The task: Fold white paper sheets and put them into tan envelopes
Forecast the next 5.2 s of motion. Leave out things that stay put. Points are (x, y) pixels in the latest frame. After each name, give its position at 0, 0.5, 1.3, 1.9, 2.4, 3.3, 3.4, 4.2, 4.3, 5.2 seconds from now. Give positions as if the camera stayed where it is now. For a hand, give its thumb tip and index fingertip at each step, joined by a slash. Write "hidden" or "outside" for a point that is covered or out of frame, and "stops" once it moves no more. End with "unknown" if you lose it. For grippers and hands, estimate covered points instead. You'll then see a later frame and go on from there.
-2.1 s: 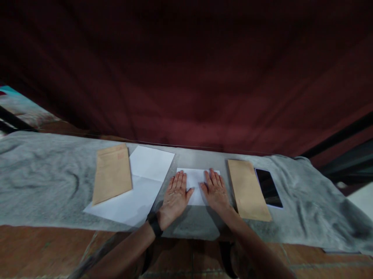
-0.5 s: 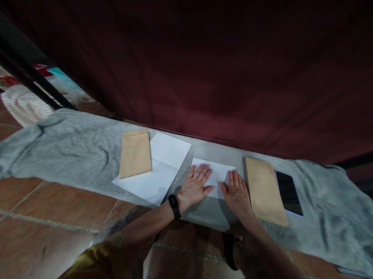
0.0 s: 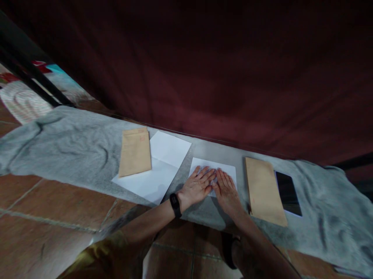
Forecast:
left hand: (212, 186)/(216, 176) (212, 185)/(214, 174) (214, 184)/(215, 170) (212, 196)/(216, 181) (210, 195)/(214, 185) (202, 166)/(199, 156) (198, 163)/(196, 155) (207, 170)/(209, 161) (209, 172)/(211, 162) (202, 171)/(199, 158)
right hand: (215, 186)/(215, 172) (218, 181)/(221, 169) (220, 180)/(223, 166) (220, 180)/(226, 168) (224, 182)/(232, 170) (215, 175)/(219, 165) (216, 175)/(220, 165) (213, 174)/(213, 164) (213, 174)/(213, 165) (222, 179)/(230, 168)

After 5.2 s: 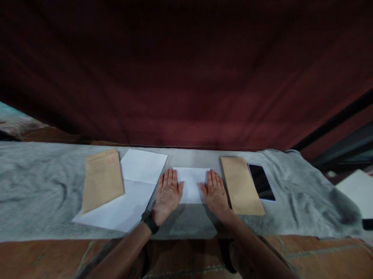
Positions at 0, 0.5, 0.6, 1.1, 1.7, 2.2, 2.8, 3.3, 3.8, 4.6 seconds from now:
folded white paper sheet: (192, 185) (191, 185) (192, 185) (192, 185) (192, 185) (193, 186) (193, 185) (190, 175) (190, 183) (190, 177)
left hand: (181, 183)/(176, 169) (195, 194)/(195, 180) (194, 194)/(194, 180) (193, 197)/(195, 185) (189, 206)/(196, 197) (180, 191)/(186, 182) (179, 182)/(179, 181) (179, 192)/(187, 187) (181, 200)/(185, 193) (177, 177)/(178, 181)
right hand: (202, 185)/(208, 172) (203, 184)/(210, 173) (202, 184)/(207, 173) (192, 182)/(192, 173) (193, 191)/(190, 180) (193, 213)/(189, 198) (196, 205)/(189, 204) (212, 186)/(213, 167) (206, 196)/(200, 194) (204, 178)/(202, 177)

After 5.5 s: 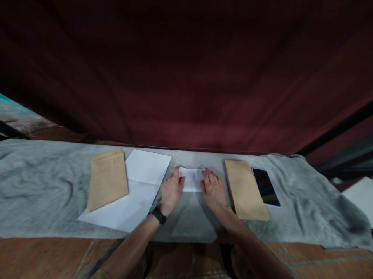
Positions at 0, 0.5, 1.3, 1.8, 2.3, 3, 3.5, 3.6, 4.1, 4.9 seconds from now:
folded white paper sheet: (192, 180) (193, 180) (194, 180) (194, 180) (193, 180) (195, 180) (194, 187) stops
left hand: (181, 178)/(178, 169) (186, 179)/(187, 171) (189, 186)/(183, 173) (187, 186)/(182, 174) (184, 187)/(183, 175) (185, 184)/(189, 183) (182, 184)/(183, 172) (180, 184)/(184, 172) (195, 192)/(197, 179) (188, 189)/(182, 176)
right hand: (204, 182)/(202, 172) (197, 186)/(198, 174) (207, 186)/(209, 174) (197, 193)/(197, 178) (203, 192)/(205, 177) (208, 185)/(205, 181) (209, 184)/(209, 182) (210, 185)/(210, 180) (202, 185)/(202, 177) (202, 191)/(208, 178)

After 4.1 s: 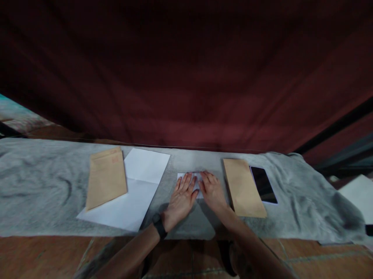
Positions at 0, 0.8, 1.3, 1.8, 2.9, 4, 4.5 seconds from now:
folded white paper sheet: (194, 185) (193, 186) (193, 186) (192, 185) (194, 187) (197, 174) (193, 187)
left hand: (194, 191)/(195, 178) (187, 188)/(181, 175) (185, 187)/(180, 174) (181, 186)/(177, 173) (181, 180)/(184, 174) (188, 174)/(187, 171) (181, 185)/(179, 169)
right hand: (201, 183)/(200, 175) (201, 189)/(207, 176) (201, 190)/(206, 177) (200, 195)/(203, 180) (209, 200)/(210, 187) (205, 184)/(203, 185) (209, 191)/(207, 180)

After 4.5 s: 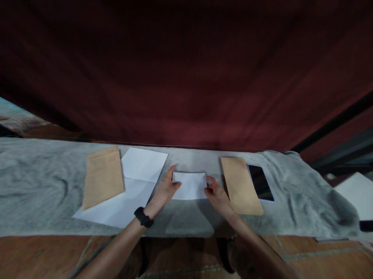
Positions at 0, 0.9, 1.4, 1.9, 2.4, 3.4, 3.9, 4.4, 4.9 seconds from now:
folded white paper sheet: (190, 185) (190, 188) (190, 188) (189, 188) (188, 187) (190, 189) (203, 187) (192, 192) (188, 192)
left hand: (178, 184)/(176, 168) (189, 189)/(187, 176) (182, 188)/(176, 174) (188, 190)/(187, 176) (202, 189)/(204, 178) (181, 181)/(182, 181) (178, 179)/(182, 182) (181, 194)/(174, 177) (175, 196)/(180, 187)
right hand: (206, 189)/(205, 179) (197, 193)/(200, 178) (200, 193)/(204, 178) (196, 202)/(197, 185) (193, 214)/(196, 197) (195, 215)/(199, 196) (206, 195)/(198, 189) unknown

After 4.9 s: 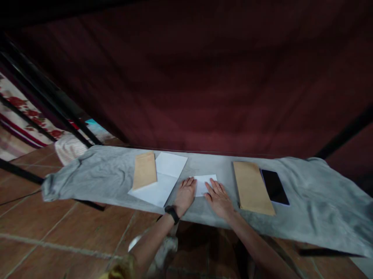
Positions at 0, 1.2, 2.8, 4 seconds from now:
tan envelope: (145, 170) (173, 187) (203, 199) (203, 248)
left hand: (192, 188)/(197, 182) (177, 216)/(190, 206) (199, 234)/(200, 205) (186, 254)/(188, 225)
right hand: (207, 193)/(207, 183) (191, 203)/(186, 200) (213, 221)/(213, 219) (211, 259)/(209, 260)

